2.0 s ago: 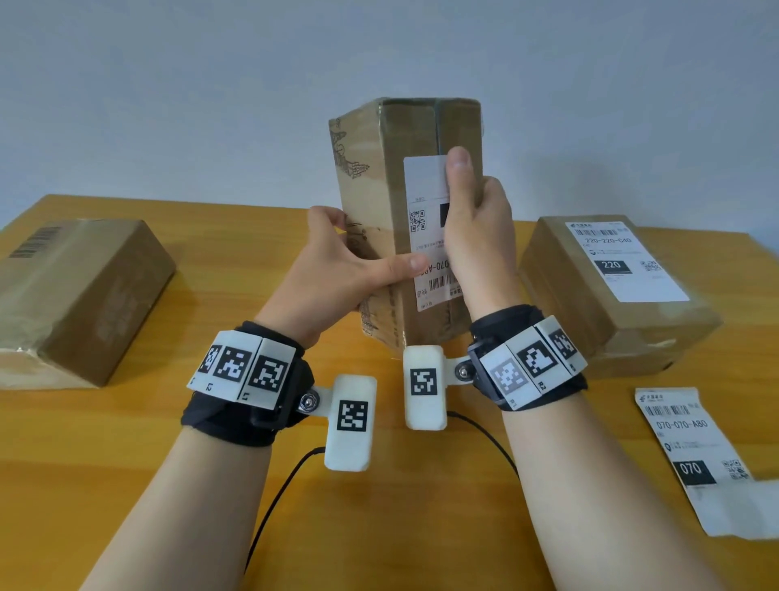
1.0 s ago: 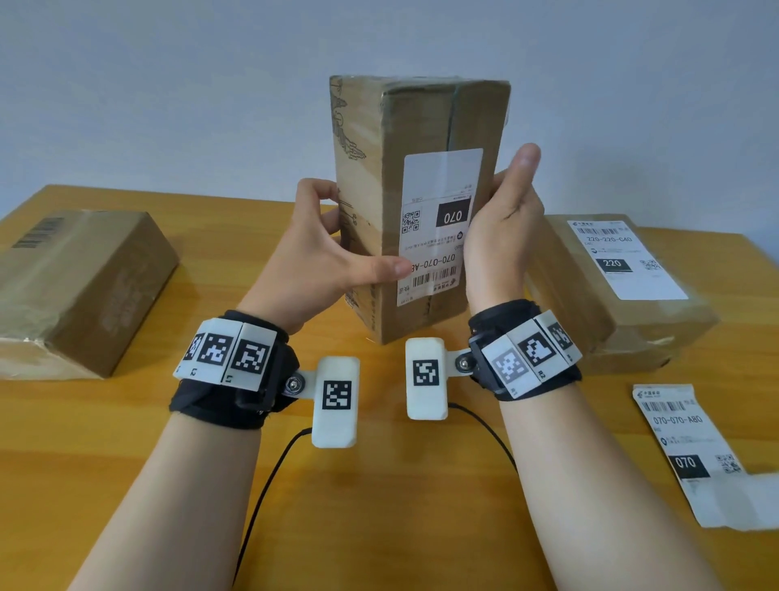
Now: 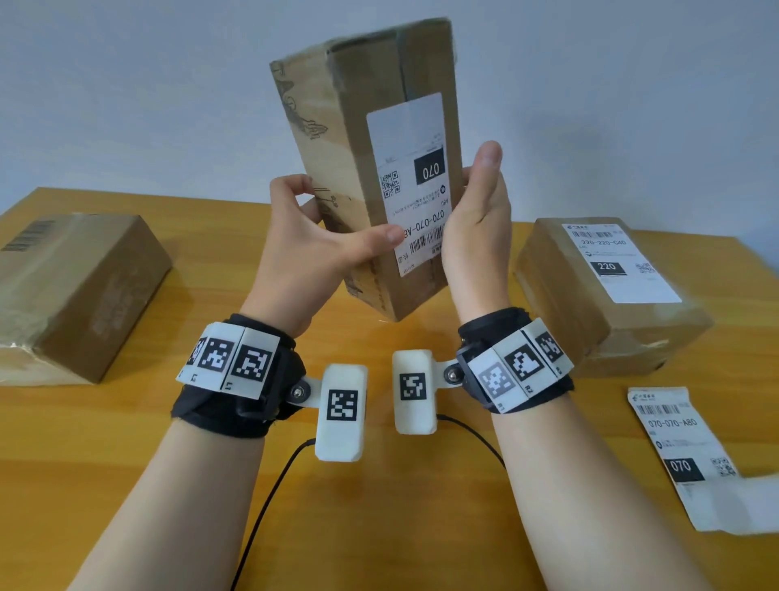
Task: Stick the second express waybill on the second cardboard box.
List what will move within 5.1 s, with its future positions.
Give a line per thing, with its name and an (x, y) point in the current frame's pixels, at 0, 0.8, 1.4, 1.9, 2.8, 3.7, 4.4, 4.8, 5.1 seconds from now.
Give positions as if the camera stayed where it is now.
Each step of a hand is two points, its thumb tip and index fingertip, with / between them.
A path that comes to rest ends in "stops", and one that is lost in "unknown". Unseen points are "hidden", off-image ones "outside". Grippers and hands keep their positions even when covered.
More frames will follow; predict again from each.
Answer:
cardboard box with 070 waybill: (377, 165) (363, 154) (406, 186) (367, 167) (384, 185) (394, 186) (406, 198) (393, 188) (401, 195)
left hand: (399, 233)/(326, 191) (376, 213)/(314, 187) (419, 246)/(356, 197) (406, 221)/(331, 196) (386, 213)/(344, 189) (397, 202)/(356, 203) (420, 248)/(354, 200) (397, 227)/(341, 176) (398, 210)/(354, 163)
right hand: (489, 148)/(457, 175) (490, 158)/(468, 180) (479, 141)/(501, 145) (405, 165)/(447, 156) (452, 145)/(451, 165) (459, 143)/(464, 159) (438, 151)/(475, 147) (465, 139)/(464, 149) (448, 140)/(465, 162)

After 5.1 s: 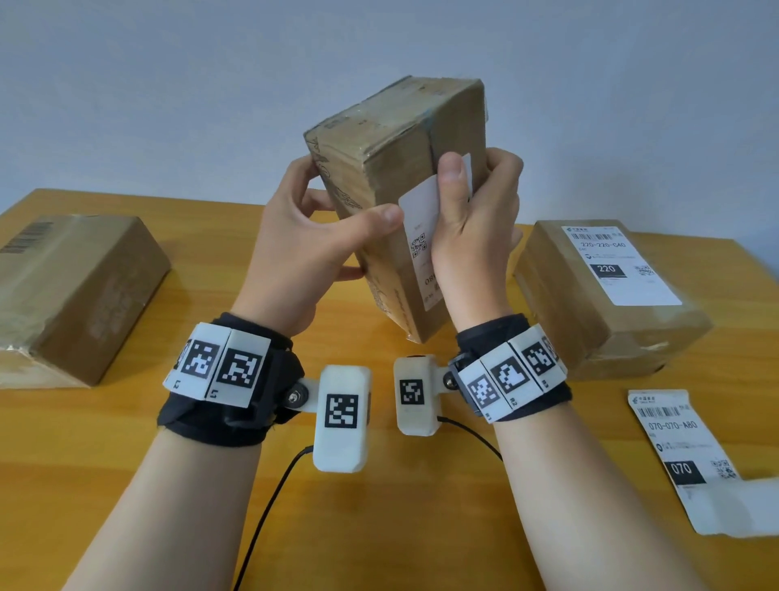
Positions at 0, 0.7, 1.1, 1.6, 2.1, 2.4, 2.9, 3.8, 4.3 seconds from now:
cardboard box with 070 waybill: (402, 197) (422, 204) (429, 215) (429, 213) (441, 219) (401, 188) (398, 193) (365, 205) (396, 294)
left hand: (398, 212)/(355, 165) (424, 245)/(376, 163) (420, 260)/(381, 167) (434, 238)/(384, 166) (444, 253)/(393, 173) (382, 180)/(359, 151) (374, 180)/(360, 160) (348, 214)/(286, 203) (345, 301)/(320, 326)
right hand: (449, 143)/(465, 165) (512, 139)/(503, 165) (561, 140)/(513, 186) (473, 133)/(494, 155) (563, 133)/(517, 193) (533, 120)/(478, 155) (432, 147)/(465, 165) (436, 223)/(424, 242) (428, 282)/(435, 276)

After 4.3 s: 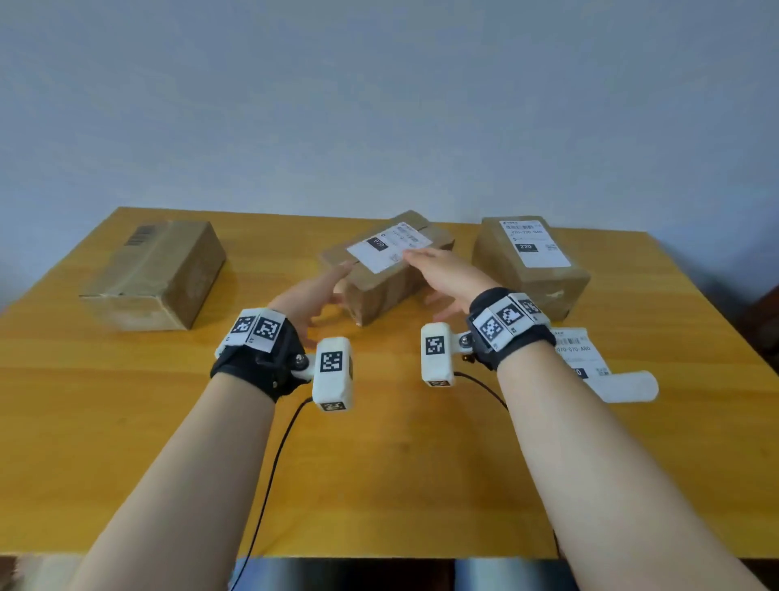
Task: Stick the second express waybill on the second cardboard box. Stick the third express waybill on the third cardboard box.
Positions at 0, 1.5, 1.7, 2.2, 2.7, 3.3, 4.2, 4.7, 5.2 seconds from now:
cardboard box with 070 waybill: (385, 264) (480, 242) (475, 265) stops
plain taped cardboard box: (158, 273) (158, 273) (158, 273) (158, 275) (216, 267) (394, 282) (420, 325) stops
white express waybill sticker: (579, 358) (579, 358) (579, 358) (579, 358) (579, 358) hidden hidden (487, 243) (452, 198)
left hand: (353, 262)/(336, 286) (449, 268)/(450, 248) (415, 254)/(412, 235) (248, 265)/(222, 235) (253, 293)/(236, 272) (444, 320)/(427, 310) (476, 307)/(457, 325) (471, 196)/(477, 214) (430, 183)/(438, 199)
right hand: (401, 249)/(409, 251) (499, 258)/(503, 265) (480, 257)/(486, 240) (383, 268)/(392, 277) (367, 273)/(378, 279) (543, 323)/(550, 335) (552, 314)/(564, 332) (479, 218)/(491, 226) (441, 219)/(433, 197)

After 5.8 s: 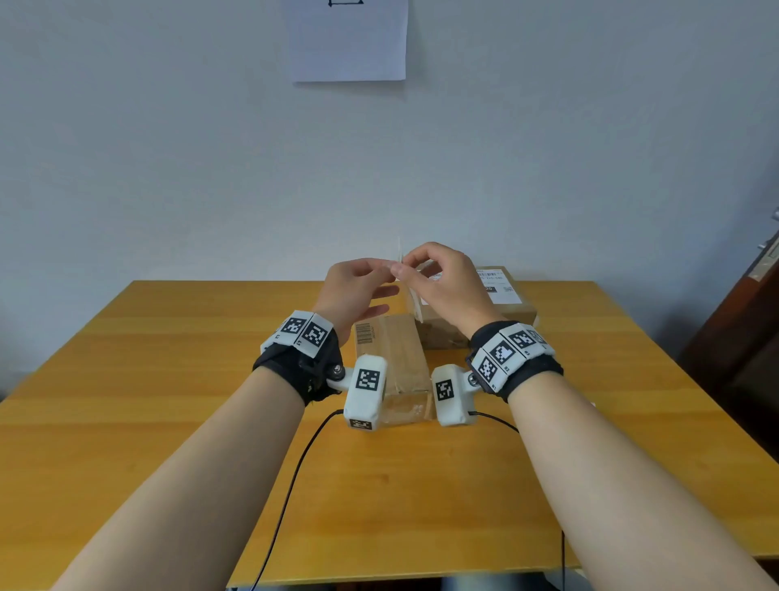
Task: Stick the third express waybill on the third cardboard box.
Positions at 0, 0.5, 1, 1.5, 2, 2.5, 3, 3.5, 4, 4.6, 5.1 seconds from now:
left hand: (391, 263)/(397, 269) (388, 262)/(396, 269) (388, 263)/(395, 272) (384, 265)/(393, 272) (382, 263)/(393, 271) (390, 262)/(398, 271) (390, 264)/(398, 275) (389, 269)/(398, 280) (385, 272)/(394, 283) (378, 274)/(383, 283) (375, 276)/(380, 284)
right hand: (396, 263)/(402, 267) (401, 263)/(402, 270) (406, 264)/(404, 274) (408, 264)/(404, 271) (412, 253)/(401, 272) (403, 265)/(400, 271) (410, 266)/(407, 273) (415, 269)/(413, 274) (418, 271)/(416, 274) (423, 271)/(420, 275) (426, 268)/(421, 273)

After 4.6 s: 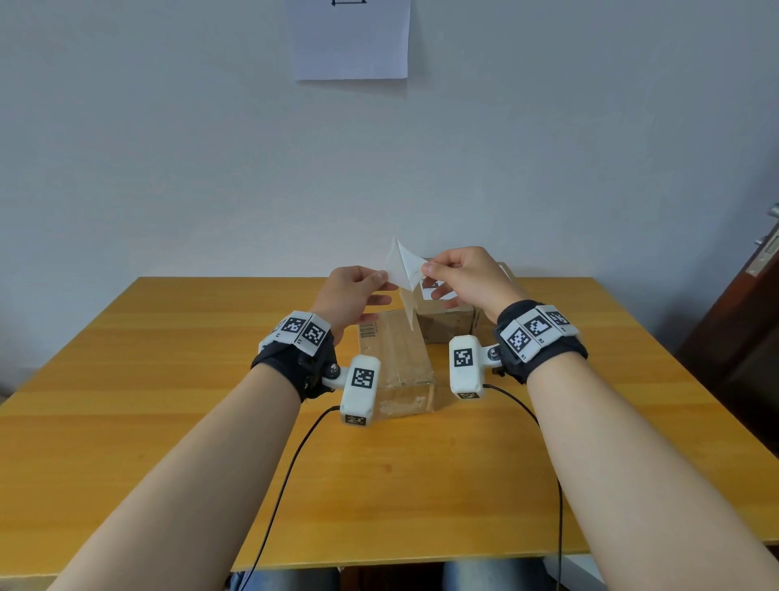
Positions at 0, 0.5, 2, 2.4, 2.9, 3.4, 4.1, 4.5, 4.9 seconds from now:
white express waybill sticker: (411, 271) (411, 266) (411, 290) (408, 299) (415, 283) (418, 270) (420, 265) (420, 261) (423, 258)
translucent white backing paper: (394, 264) (392, 261) (395, 288) (394, 300) (393, 281) (390, 269) (380, 265) (374, 262) (373, 261)
left hand: (381, 268)/(386, 277) (378, 270)/(383, 278) (398, 271)/(392, 279) (404, 280)/(400, 281) (393, 263)/(397, 272) (382, 259)/(387, 264) (367, 264)/(369, 270) (361, 264)/(364, 275) (359, 263)/(362, 276)
right hand: (425, 265)/(422, 269) (428, 262)/(424, 267) (422, 280)/(405, 272) (402, 273)/(403, 283) (416, 261)/(415, 272) (427, 255)/(425, 267) (438, 251)/(434, 264) (443, 250)/(440, 261) (449, 250)/(444, 257)

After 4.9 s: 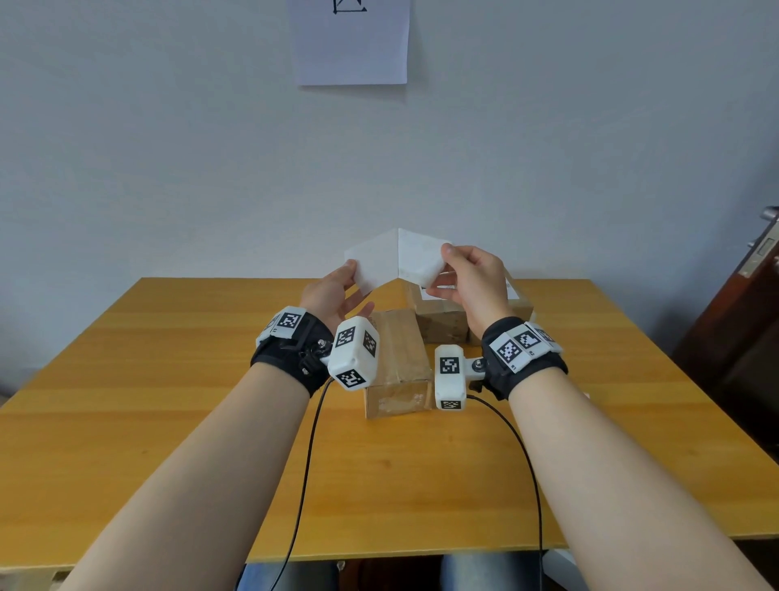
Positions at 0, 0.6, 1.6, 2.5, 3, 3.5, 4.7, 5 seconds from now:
white express waybill sticker: (421, 258) (423, 257) (433, 260) (435, 266) (436, 263) (436, 264) (462, 281) (428, 294)
translucent white backing paper: (372, 261) (371, 261) (372, 264) (370, 269) (362, 271) (360, 271) (255, 342) (230, 359)
left hand: (359, 263)/(362, 276) (357, 264)/(360, 277) (352, 266)/(351, 280) (344, 268)/(343, 284) (334, 275)/(334, 287) (328, 277)/(330, 289) (277, 318)/(265, 315) (343, 278)/(340, 276)
right hand: (447, 250)/(442, 257) (452, 250)/(447, 257) (463, 250)/(460, 258) (467, 255)/(465, 263) (472, 252)/(470, 258) (475, 253)/(473, 261) (486, 258)/(480, 265) (446, 264)/(441, 273)

